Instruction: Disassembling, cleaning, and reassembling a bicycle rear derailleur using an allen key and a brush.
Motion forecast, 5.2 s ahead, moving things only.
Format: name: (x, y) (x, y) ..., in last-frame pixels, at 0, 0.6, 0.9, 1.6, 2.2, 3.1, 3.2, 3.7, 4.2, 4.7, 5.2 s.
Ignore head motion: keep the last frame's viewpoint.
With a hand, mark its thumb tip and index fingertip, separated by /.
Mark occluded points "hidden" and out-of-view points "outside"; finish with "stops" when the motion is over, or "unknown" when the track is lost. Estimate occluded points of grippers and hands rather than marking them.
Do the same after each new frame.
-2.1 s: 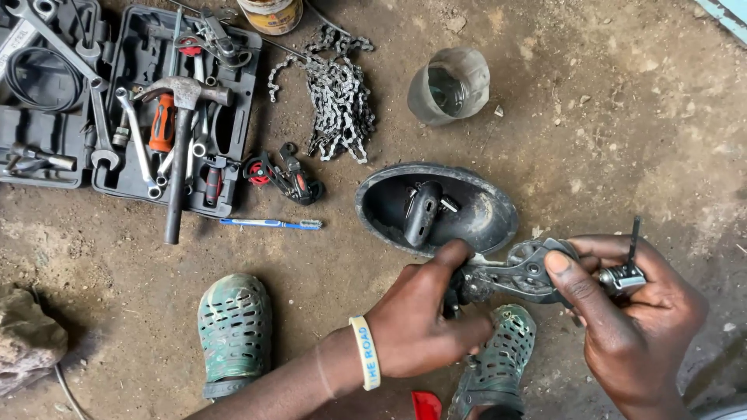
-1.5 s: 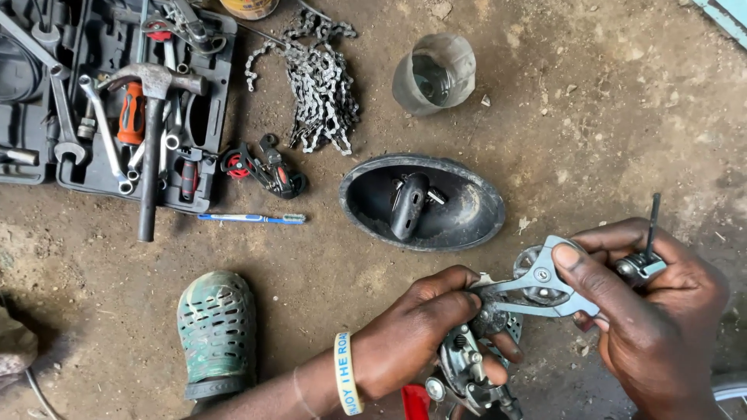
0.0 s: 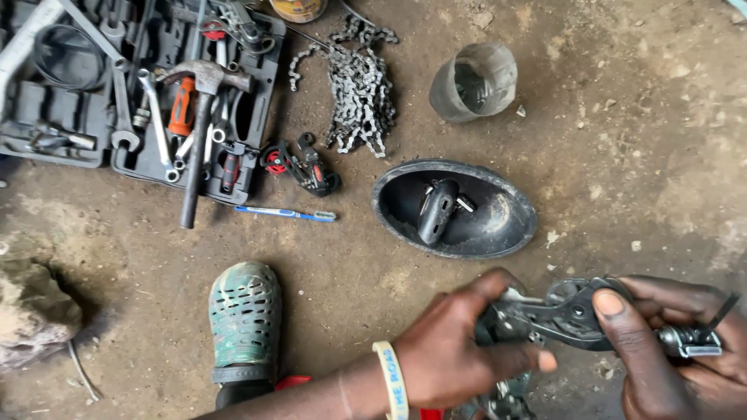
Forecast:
black and silver rear derailleur: (531, 323) (531, 326) (530, 330) (456, 296) (463, 300) (489, 300) (494, 297) (532, 306) (529, 293) (563, 315) (574, 308)
folding allen key multi-tool: (693, 341) (658, 300) (673, 328) (663, 352) (635, 342) (601, 330) (606, 330) (646, 336) (639, 335) (687, 335) (689, 278)
left hand: (548, 363)/(514, 324) (534, 340)/(508, 330) (542, 347)/(504, 330) (461, 307)/(433, 301) (471, 311)/(445, 305) (494, 313)/(481, 293) (502, 310)/(495, 284) (537, 321)/(512, 305) (526, 308)/(493, 275) (577, 370)/(550, 334) (598, 343)/(564, 315)
right hand: (607, 287)/(631, 278) (585, 284)/(595, 280) (604, 305)/(613, 289) (686, 301)/(628, 372) (694, 370)/(609, 350) (555, 316)/(553, 306) (559, 308)/(563, 294) (616, 312)/(608, 301) (606, 308)/(594, 290) (646, 307)/(642, 294) (676, 294)/(641, 294)

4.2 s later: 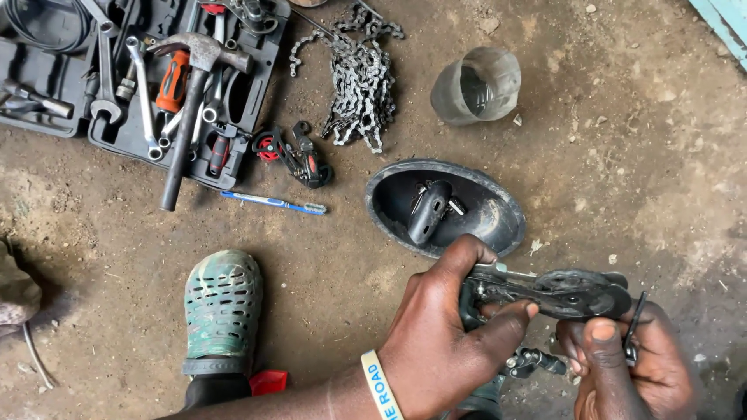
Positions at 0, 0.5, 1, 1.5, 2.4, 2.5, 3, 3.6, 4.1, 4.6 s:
black and silver rear derailleur: (528, 297) (561, 322) (573, 315) (567, 316) (549, 336) (545, 337) (524, 342) (518, 314) (536, 326) (531, 295)
folding allen key multi-tool: (630, 345) (682, 348) (689, 292) (627, 326) (649, 341) (643, 348) (639, 370) (620, 319) (591, 348) (639, 338)
left hand: (529, 312)/(496, 278) (574, 377)/(546, 340) (601, 351)/(560, 321) (540, 291)/(511, 325) (538, 316)/(560, 334) (541, 312)/(552, 326) (526, 295)/(547, 346) (505, 279)/(521, 298) (517, 266)/(528, 351) (509, 250)/(526, 316)
right hand: (602, 317)/(588, 299) (646, 318)/(638, 305) (678, 307)/(638, 305) (677, 303)/(637, 286) (624, 333)/(591, 247) (604, 347)/(594, 259) (575, 368)/(581, 279) (536, 304)/(562, 260) (567, 278)/(572, 282) (596, 291)/(618, 260)

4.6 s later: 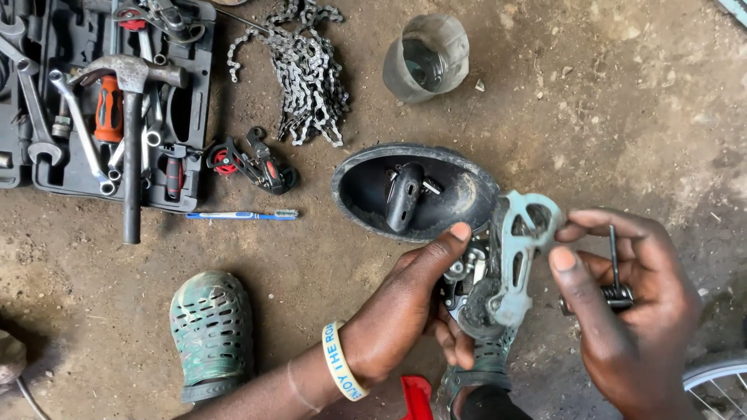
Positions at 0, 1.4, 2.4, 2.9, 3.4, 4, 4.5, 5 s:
black and silver rear derailleur: (496, 271) (522, 245) (513, 257) (514, 244) (512, 254) (511, 271) (450, 268) (476, 274)
folding allen key multi-tool: (609, 297) hidden (553, 318) (531, 331) (575, 305) (554, 336) (579, 295) (586, 282)
left hand: (465, 229)/(494, 293) (515, 287)/(541, 285) (516, 292)/(500, 278) (495, 266)/(497, 261) (490, 256)/(505, 274) (479, 274)/(480, 288) (448, 255)/(477, 290) (448, 245)/(505, 272)
right hand: (560, 255)/(580, 218) (566, 281)/(560, 238) (552, 263)/(550, 228) (542, 266)/(510, 249) (526, 278)/(515, 272) (544, 279)/(512, 244) (499, 293)/(517, 252) (529, 263)/(517, 227)

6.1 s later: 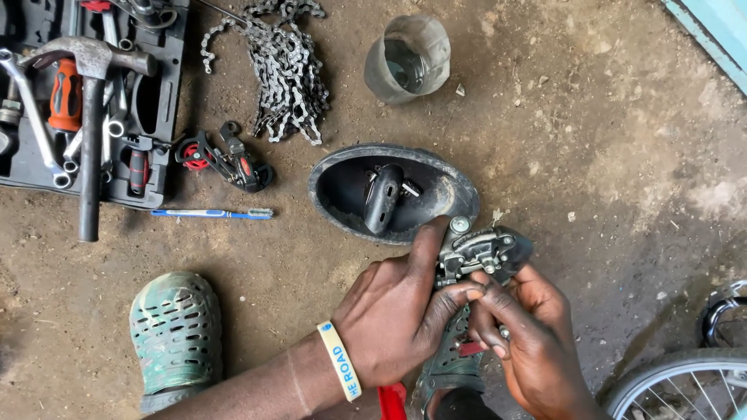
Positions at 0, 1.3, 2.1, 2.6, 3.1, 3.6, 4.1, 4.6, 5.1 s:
black and silver rear derailleur: (479, 254) (450, 248) (435, 240) (417, 220) (405, 199) (410, 198) (404, 190) (415, 193) (418, 192)
folding allen key multi-tool: (490, 338) (451, 336) (469, 378) (494, 372) (431, 330) (434, 303) (410, 287) (436, 278) (438, 274)
left hand: (472, 288)/(447, 225) (422, 247)/(404, 228) (397, 246)/(399, 203) (381, 221)/(374, 181) (378, 207)/(364, 186) (383, 207)/(368, 193) (387, 194)/(363, 184) (401, 194)/(375, 182) (395, 201)/(377, 189)
right hand: (479, 285)/(476, 286) (428, 286)/(423, 287) (417, 335)/(412, 297) (498, 265)/(434, 262) (434, 311)/(399, 301) (436, 259)/(434, 300) (428, 231)/(391, 238) (442, 220)/(407, 240) (444, 216)/(405, 234)

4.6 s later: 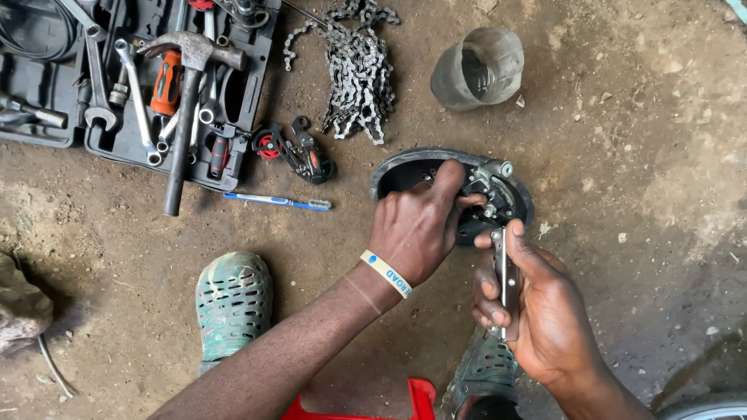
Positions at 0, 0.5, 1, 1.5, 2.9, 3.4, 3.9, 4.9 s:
black and silver rear derailleur: (488, 198) (490, 197) (494, 213) (512, 222) (534, 228) (447, 191) (405, 246) (416, 277)
folding allen key multi-tool: (504, 280) (507, 277) (503, 289) (534, 315) (574, 307) (595, 302) (587, 276) (416, 200)
left hand: (473, 198)/(449, 184) (466, 204)/(450, 191) (479, 225)/(458, 205) (494, 226)/(476, 209) (499, 238)/(488, 210) (433, 177)/(415, 186) (388, 236)/(370, 248) (405, 265)/(386, 270)
right hand: (516, 226)/(477, 242) (519, 223)/(475, 236) (511, 249)/(472, 271) (552, 256)/(506, 286) (545, 280)/(533, 318) (604, 283)/(576, 303) (545, 265)/(555, 275) (426, 207)/(417, 183)

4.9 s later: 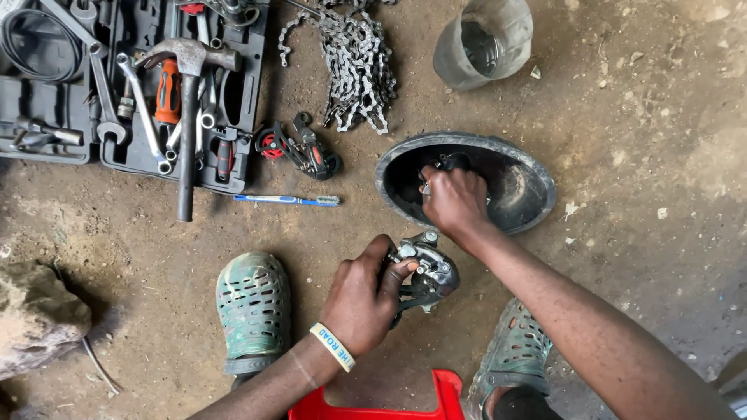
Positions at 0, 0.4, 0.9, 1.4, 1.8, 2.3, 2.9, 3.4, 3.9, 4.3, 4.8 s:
black and silver rear derailleur: (423, 273) (425, 271) (429, 274) (426, 267) (435, 248) (473, 252) (481, 252) (479, 246) (480, 245) (462, 235) (463, 233)
folding allen key multi-tool: (426, 190) (427, 192) (428, 193) (436, 205) (590, 270) (543, 271) (544, 297) (524, 294) (532, 301) (532, 302) (480, 341)
left hand: (410, 261)/(390, 267) (414, 260)/(391, 269) (416, 262)/(393, 270) (412, 256)/(391, 268) (418, 241)/(396, 246) (455, 243)/(440, 238) (460, 244)/(449, 242) (459, 237)/(452, 244) (465, 238)/(424, 237) (455, 221)/(403, 230) (459, 220)/(405, 216)
right hand: (436, 197)/(426, 172) (435, 196)/(428, 182) (430, 206)/(429, 183) (425, 213)/(432, 203) (589, 223)/(567, 208) (512, 268)/(504, 245) (500, 290)/(514, 281) (482, 282)/(503, 266) (490, 291)/(511, 268) (495, 303)/(502, 268) (475, 337)/(440, 319)

